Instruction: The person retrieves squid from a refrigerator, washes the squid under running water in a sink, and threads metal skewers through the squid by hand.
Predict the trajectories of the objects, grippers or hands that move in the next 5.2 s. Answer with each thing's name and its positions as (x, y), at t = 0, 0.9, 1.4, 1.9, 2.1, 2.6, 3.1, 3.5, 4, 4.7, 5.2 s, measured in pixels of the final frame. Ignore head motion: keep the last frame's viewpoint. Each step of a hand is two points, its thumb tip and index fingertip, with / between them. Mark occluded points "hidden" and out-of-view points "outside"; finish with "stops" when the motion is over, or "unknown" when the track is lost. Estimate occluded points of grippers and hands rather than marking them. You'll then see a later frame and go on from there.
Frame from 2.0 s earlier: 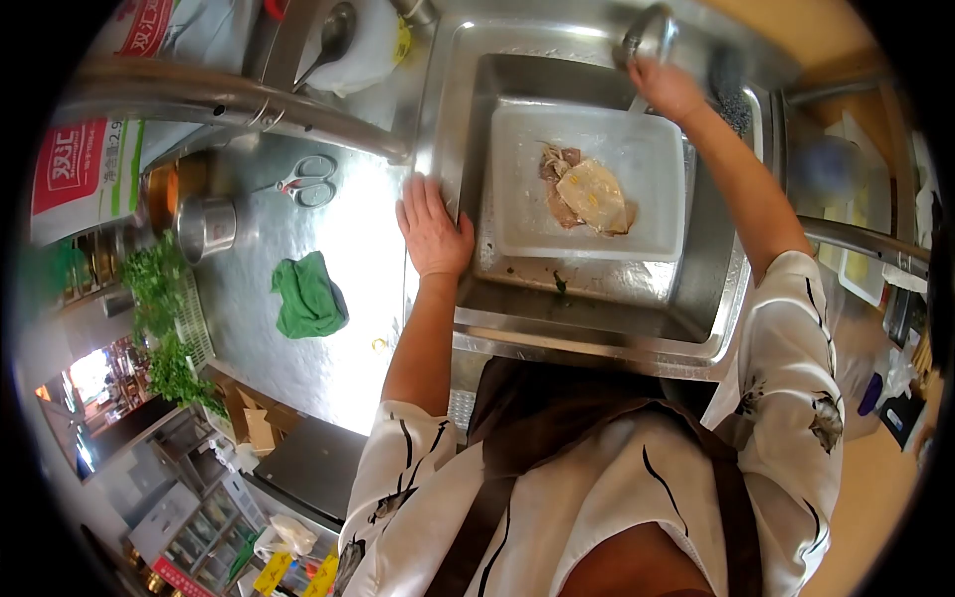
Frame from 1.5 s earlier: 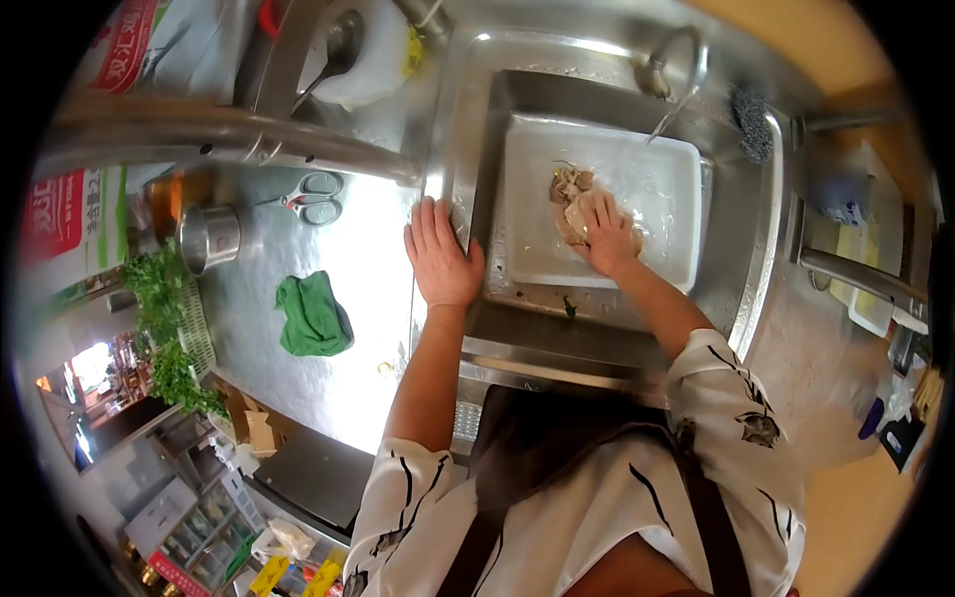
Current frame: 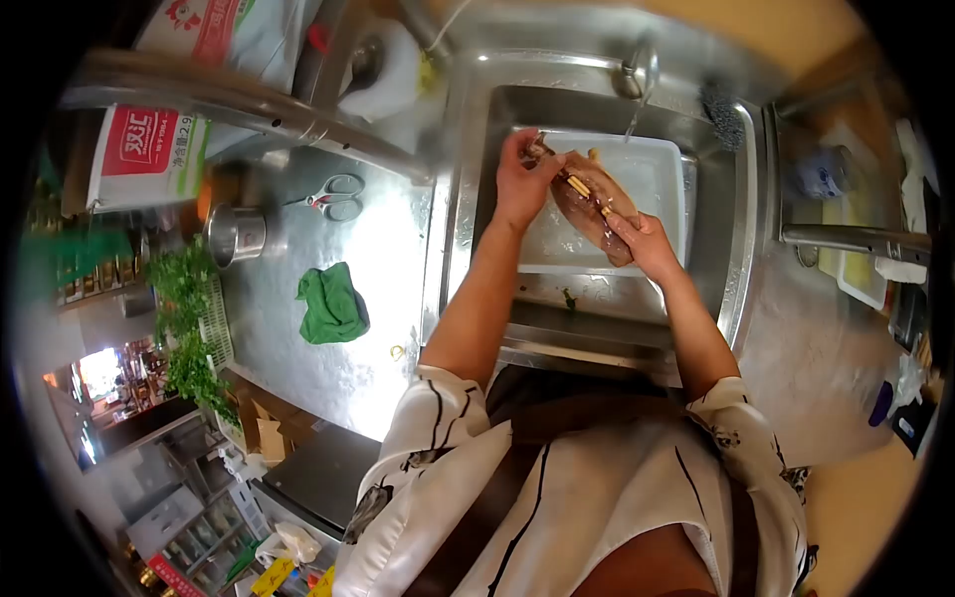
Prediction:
raw squid: (589, 203) (626, 212) (620, 235) (625, 226) (629, 219) (644, 208) (618, 217) (622, 224) (640, 213) (624, 203) (627, 221)
raw squid: (585, 192) (585, 192) (585, 192) (585, 192) (585, 192) (585, 192) (585, 192) (585, 192) (585, 192) (585, 192) (569, 210)
pair of bamboo skewers: (582, 190) (613, 207) (606, 231) (607, 225) (616, 219) (628, 215) (609, 225) (609, 231) (611, 258) (429, 226) (429, 226)
pair of bamboo skewers: hidden (600, 190) (600, 190) (600, 190) (600, 190) (600, 190) (600, 190) (600, 190) (600, 190) (600, 190) (577, 210)
left hand: (561, 159)/(537, 131) (593, 228)/(584, 236) (586, 257)/(588, 263) (587, 254)/(590, 260) (596, 267)/(591, 278) (618, 233)/(620, 246) (601, 254)/(606, 263) (598, 260)/(601, 271) (596, 281)/(597, 292) (427, 268)/(401, 252) (584, 217)/(590, 216)
right hand: (611, 218)/(606, 222) (640, 217)/(628, 223) (589, 240)/(584, 242) (592, 228)/(586, 230) (607, 221)/(603, 228) (640, 203)/(609, 204) (599, 241)/(592, 250) (599, 230)/(595, 234) (624, 211)/(619, 217) (609, 220)/(606, 206) (602, 242)/(606, 240)

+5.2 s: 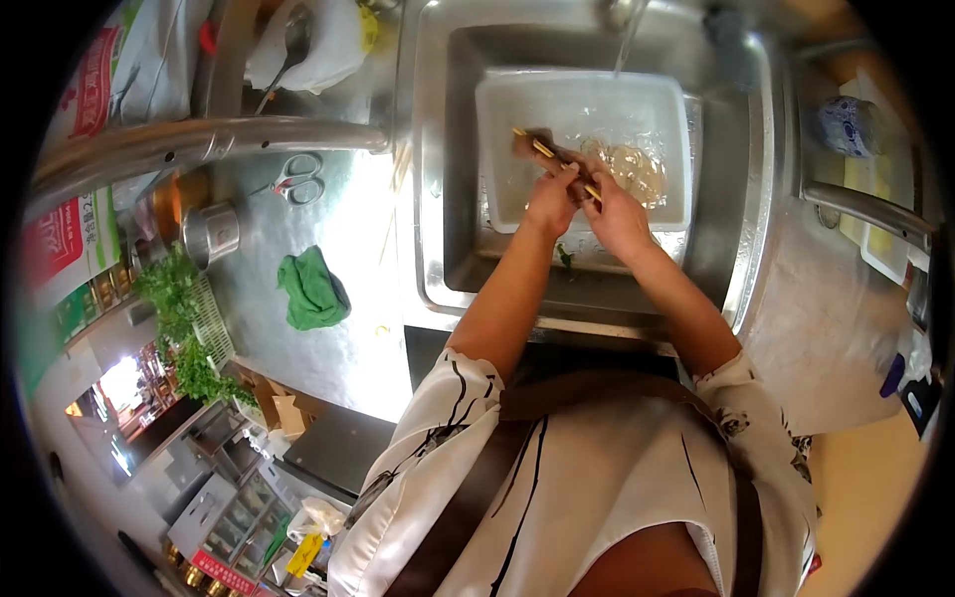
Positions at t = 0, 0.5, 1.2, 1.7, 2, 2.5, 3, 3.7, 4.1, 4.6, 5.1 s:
raw squid: (554, 161) (565, 166) (560, 168) (555, 154) (553, 137) (567, 132) (584, 148) (557, 165) (554, 170) (571, 167) (571, 171)
pair of bamboo skewers: (560, 164) (573, 175) (570, 180) (579, 201) (611, 224) (789, 219) stops
left hand: (572, 169)/(579, 167) (584, 184)/(589, 185) (577, 177)/(581, 184) (565, 152)/(568, 149) (555, 138)/(562, 135) (571, 155)/(556, 115) (560, 152)/(562, 136) (558, 173)/(553, 167) (540, 173)/(529, 168) (520, 153)/(530, 165) (555, 168)/(562, 147)
right hand: (593, 198)/(599, 196) (592, 202)/(591, 223) (583, 206)/(577, 202) (584, 223)/(583, 244) (657, 277)/(659, 296) (766, 263)/(792, 249) (614, 180)/(608, 157) (580, 153)/(588, 123) (572, 171)/(554, 152) (588, 162)/(581, 171) (593, 204)/(578, 189)

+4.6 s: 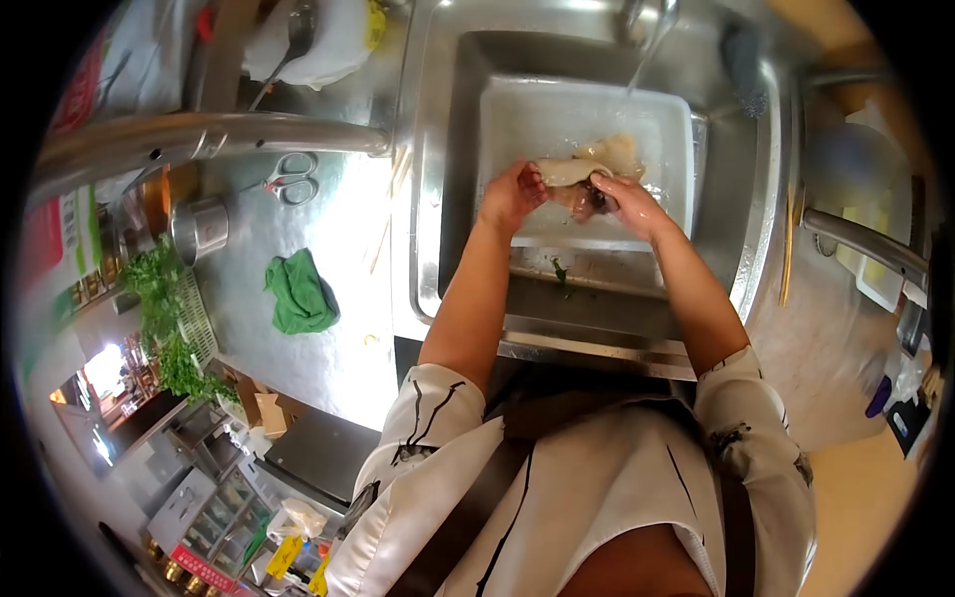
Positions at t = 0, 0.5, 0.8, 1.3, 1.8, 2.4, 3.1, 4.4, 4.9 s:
raw squid: (573, 182) (577, 183) (576, 171) (594, 189) (591, 227) (659, 223) (555, 178) stops
left hand: (523, 164)/(532, 178) (562, 185)/(570, 164) (545, 170)/(546, 147) (537, 229)/(527, 211) (589, 239)/(593, 215) (661, 224)/(680, 227) (538, 240)/(547, 232) (691, 401)/(709, 385) (789, 414)/(800, 372)
right hand: (594, 180)/(584, 188) (597, 225)/(582, 207) (603, 210)/(592, 195) (616, 194)/(619, 191) (603, 218)/(602, 218) (678, 226)/(660, 221) (641, 353)/(650, 342) (802, 459)/(814, 453) (914, 386)/(920, 392)

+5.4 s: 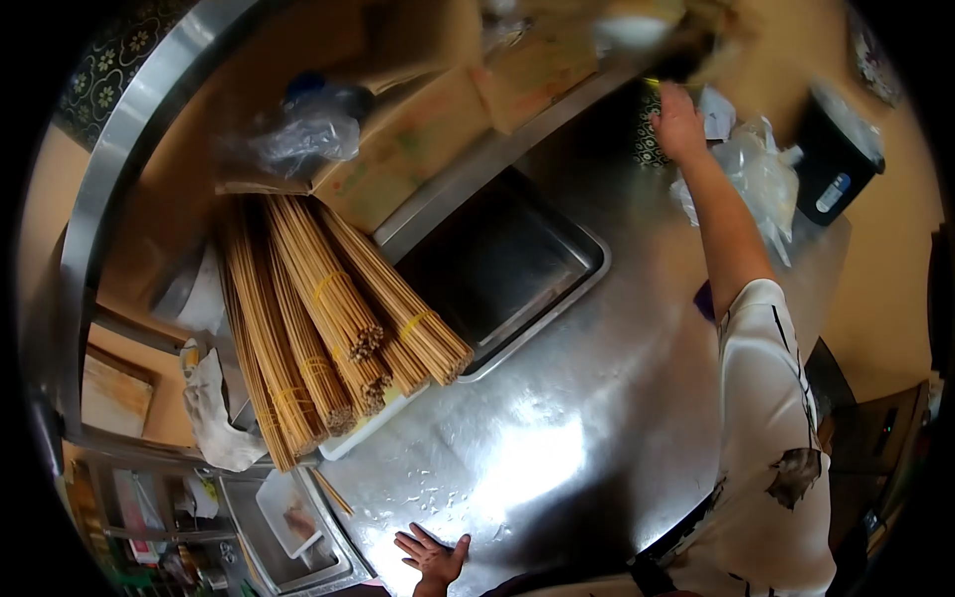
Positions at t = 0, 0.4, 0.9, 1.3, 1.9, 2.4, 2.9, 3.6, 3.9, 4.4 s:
black patterned bin with gold rim: (657, 122) (658, 120) (702, 222) (614, 437) (367, 592) (406, 564) stops
metal skewer with wooden handle: hidden hidden hidden hidden hidden hidden hidden (265, 587) (249, 583) (246, 581)
metal skewer with wooden handle: hidden hidden hidden hidden hidden hidden hidden (239, 587) (272, 559) (296, 536)
right hand: (654, 115)/(664, 85) (672, 99)/(669, 92) (733, 258)/(739, 257) (610, 538)/(603, 533) outside (406, 540)/(402, 536) outside (253, 594)/(247, 584) (274, 566)/(279, 567) (299, 561)/(306, 558)

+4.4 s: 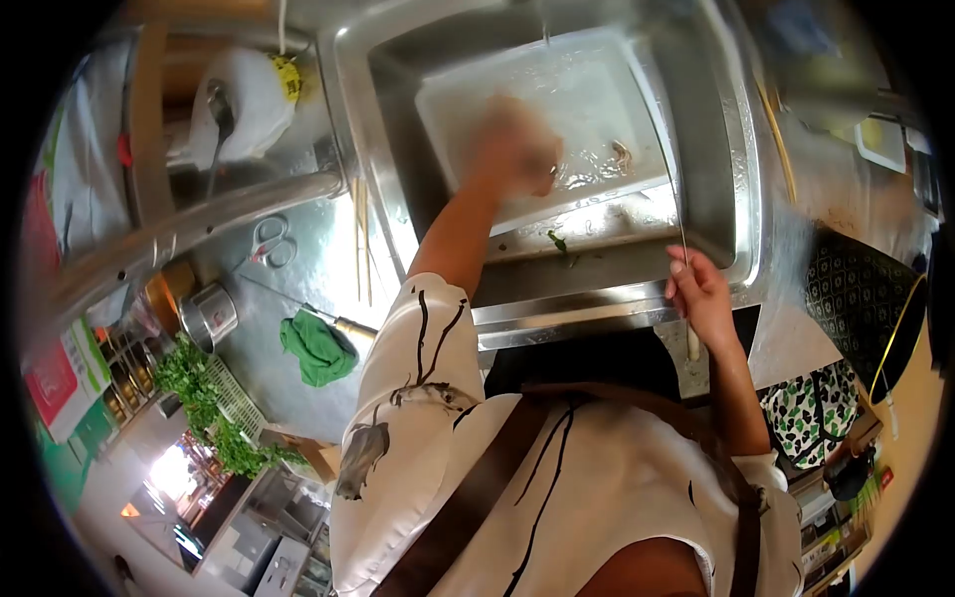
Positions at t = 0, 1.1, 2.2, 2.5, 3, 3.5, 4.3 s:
raw squid: (525, 154) (532, 149) (528, 126) (534, 124) (540, 123) stops
metal skewer with wooden handle: (675, 201) (631, 233) (634, 241) (640, 241) (652, 246) stops
left hand: (521, 171)/(530, 157) (511, 142)/(535, 137) (498, 130)/(516, 121) (511, 129)/(534, 123) (522, 129)/(545, 130) (532, 129)/(549, 136) (546, 133)/(561, 142)
right hand: (676, 264)/(667, 254) (684, 316)/(667, 298) (685, 318)/(672, 324) (689, 315)/(675, 321) (700, 325)/(687, 330) (700, 325)/(687, 332) (708, 325)/(696, 333)

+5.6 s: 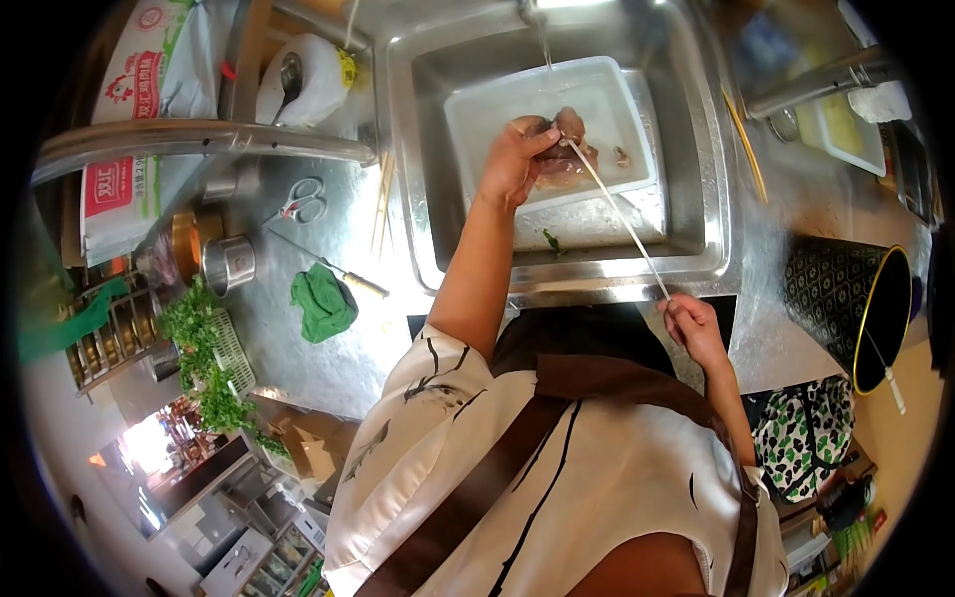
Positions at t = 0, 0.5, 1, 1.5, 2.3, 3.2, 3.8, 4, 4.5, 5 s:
raw squid: (558, 136) (572, 121) (554, 109) (553, 96) (553, 110) (558, 113) (581, 121) (553, 114) (548, 100) (545, 107)
metal skewer with wooden handle: (628, 228) (624, 215) (612, 205) (617, 193) (614, 202) (617, 205) (622, 195) (603, 207) stops
left hand: (557, 132)/(557, 135) (538, 107)/(559, 115) (534, 91)/(548, 85) (540, 91)/(541, 65) (549, 117)/(544, 85) (561, 130)/(557, 97) (573, 131)/(582, 101) (516, 93)/(542, 82) (520, 83)/(524, 61) (527, 91)/(533, 71)
right hand: (672, 305)/(660, 311) (663, 291)/(651, 298) (652, 284)/(641, 293) (656, 276)/(645, 286) (653, 283)/(642, 293) (652, 286)/(640, 294) (654, 275)/(642, 284) (643, 279)/(632, 287) (636, 282)/(625, 288) (627, 285)/(615, 292)

